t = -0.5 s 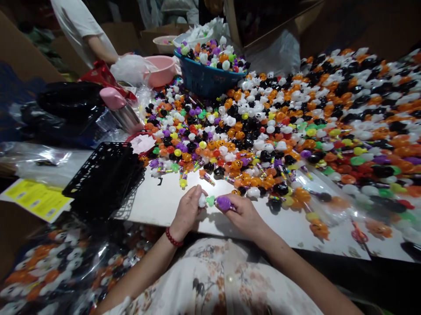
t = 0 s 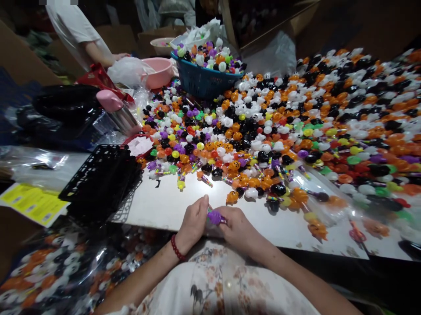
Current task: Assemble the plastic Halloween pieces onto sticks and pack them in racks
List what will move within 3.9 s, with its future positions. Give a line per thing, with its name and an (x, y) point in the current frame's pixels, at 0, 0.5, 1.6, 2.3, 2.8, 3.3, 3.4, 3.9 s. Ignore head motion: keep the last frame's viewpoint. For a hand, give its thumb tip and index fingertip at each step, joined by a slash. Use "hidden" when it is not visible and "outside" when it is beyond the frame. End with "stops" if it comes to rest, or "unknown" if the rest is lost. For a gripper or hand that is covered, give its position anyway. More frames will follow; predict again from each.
white plastic skull piece: (225, 199) (250, 194) hidden hidden hidden hidden hidden hidden
stick with purple and green pieces: (214, 217) (260, 183) hidden hidden hidden hidden hidden hidden
black plastic Halloween piece: (207, 169) (207, 169) (214, 191) hidden hidden hidden hidden hidden
stick with small purple piece: hidden hidden (228, 195) (220, 210) hidden hidden hidden hidden
left hand: (207, 196)/(211, 213) (209, 180)/(210, 177) (219, 190)/(221, 189) (216, 198)/(217, 211) (206, 175)/(211, 169) (204, 177)/(208, 177) (204, 167)/(209, 162) (221, 150)/(223, 149)
right hand: (222, 225)/(214, 226) (258, 186)/(250, 176) (234, 198)/(227, 193) (222, 212)/(219, 218) (238, 182)/(234, 169) (212, 188)/(205, 177) (214, 187)/(207, 178) (214, 201)/(210, 199)

